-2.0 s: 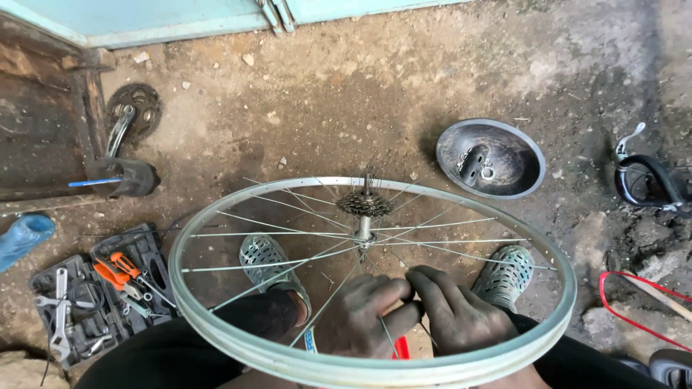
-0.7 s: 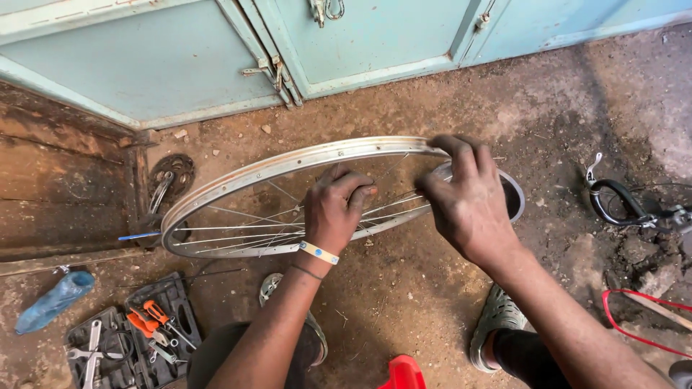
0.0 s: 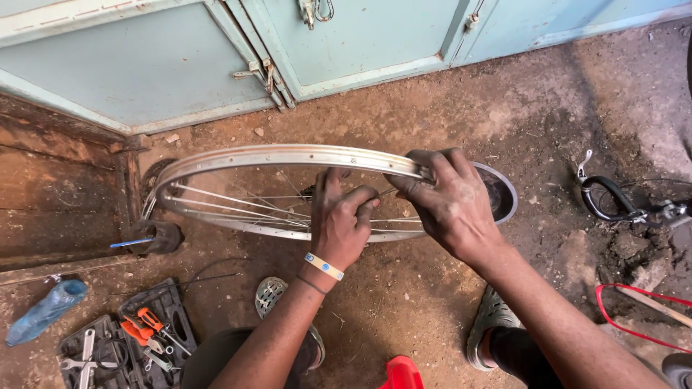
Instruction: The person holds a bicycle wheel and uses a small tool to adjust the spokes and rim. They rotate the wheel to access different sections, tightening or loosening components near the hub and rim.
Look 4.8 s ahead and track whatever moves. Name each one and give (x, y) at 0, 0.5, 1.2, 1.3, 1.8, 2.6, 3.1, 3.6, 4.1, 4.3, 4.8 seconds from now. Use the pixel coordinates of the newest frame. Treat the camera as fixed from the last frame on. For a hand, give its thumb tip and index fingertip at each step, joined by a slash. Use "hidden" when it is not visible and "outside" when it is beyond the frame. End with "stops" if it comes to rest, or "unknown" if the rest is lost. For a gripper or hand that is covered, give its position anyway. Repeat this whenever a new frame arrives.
silver spoked bicycle wheel without tire: (308, 194) (314, 165) (347, 187) (347, 190) (346, 169) (374, 179) (386, 180) (363, 184) (318, 195) (356, 234) (453, 297)
left hand: (370, 203)/(371, 203) (342, 182)/(347, 183) (391, 184)/(407, 183) (395, 186)/(409, 184) (355, 167)/(374, 162) (381, 199)/(397, 194) (397, 193)/(409, 184) (390, 188)/(404, 191) (367, 196)/(345, 220) (384, 221)/(401, 217) (476, 307)/(458, 318)
right hand: (403, 189)/(398, 185) (414, 184)/(420, 176) (433, 177)/(439, 154) (434, 175)/(437, 150) (423, 185)/(420, 166) (456, 210)/(454, 204) (439, 202)/(438, 201) (438, 196)/(440, 193) (431, 187)/(427, 204) (482, 235)/(479, 256) (534, 373)/(521, 384)

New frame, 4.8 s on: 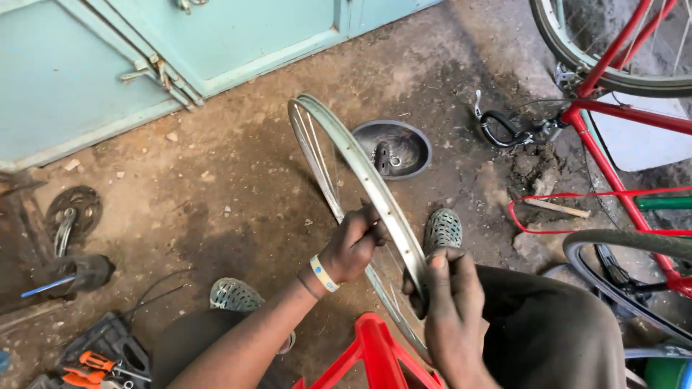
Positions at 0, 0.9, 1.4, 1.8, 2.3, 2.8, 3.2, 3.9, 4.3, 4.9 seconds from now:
left hand: (387, 224)/(378, 239) (389, 221)/(391, 220) (388, 211)/(397, 217) (378, 206)/(392, 217) (385, 210)/(397, 222) (376, 205)/(386, 219) (381, 196)/(391, 207) (399, 194)/(409, 206) (401, 197)/(415, 190) (402, 192)/(418, 184)
right hand: (437, 258)/(431, 271) (445, 241)/(440, 255) (455, 247)/(448, 257) (454, 251)/(448, 268) (445, 222)/(441, 217) (400, 177)/(398, 165) (392, 174)/(383, 169) (421, 189)/(403, 181) (421, 190)/(412, 179) (423, 176)/(413, 174)

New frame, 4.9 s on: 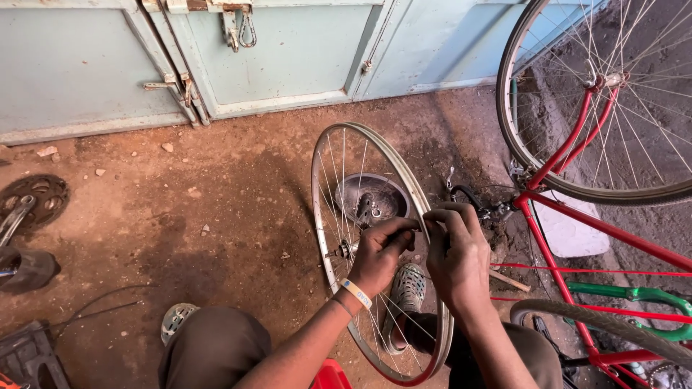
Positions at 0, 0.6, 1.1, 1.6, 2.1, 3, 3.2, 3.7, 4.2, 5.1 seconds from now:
left hand: (411, 232)/(426, 227) (411, 235)/(424, 240) (408, 237)/(420, 243) (408, 233)/(423, 238) (411, 235)/(422, 238) (412, 238)/(425, 232) (414, 239)/(427, 231) (410, 238)/(423, 231) (412, 240)/(427, 228) (415, 238)/(425, 235)

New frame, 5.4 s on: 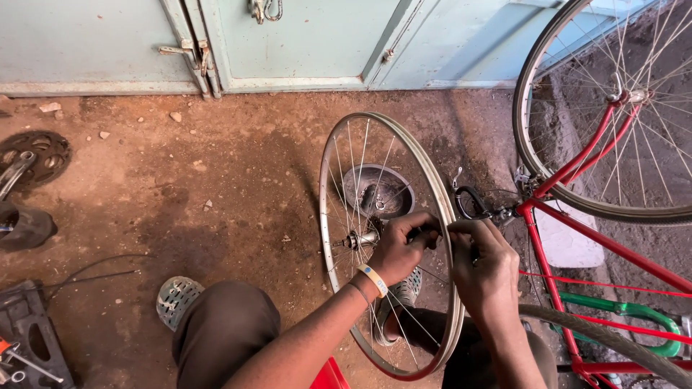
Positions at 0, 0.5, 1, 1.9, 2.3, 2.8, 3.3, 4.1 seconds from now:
left hand: (429, 239)/(445, 234) (432, 238)/(446, 236) (426, 241)/(445, 234) (440, 230)/(447, 230) (436, 229)/(439, 231) (431, 227)/(438, 229) (431, 223)/(444, 219) (425, 226)/(427, 225)
right hand: (456, 234)/(448, 227) (462, 236)/(456, 229) (459, 234)/(451, 226) (449, 237)/(442, 228) (444, 232)/(441, 228) (441, 233)/(436, 227) (439, 233)/(436, 227) (430, 231)/(428, 224)

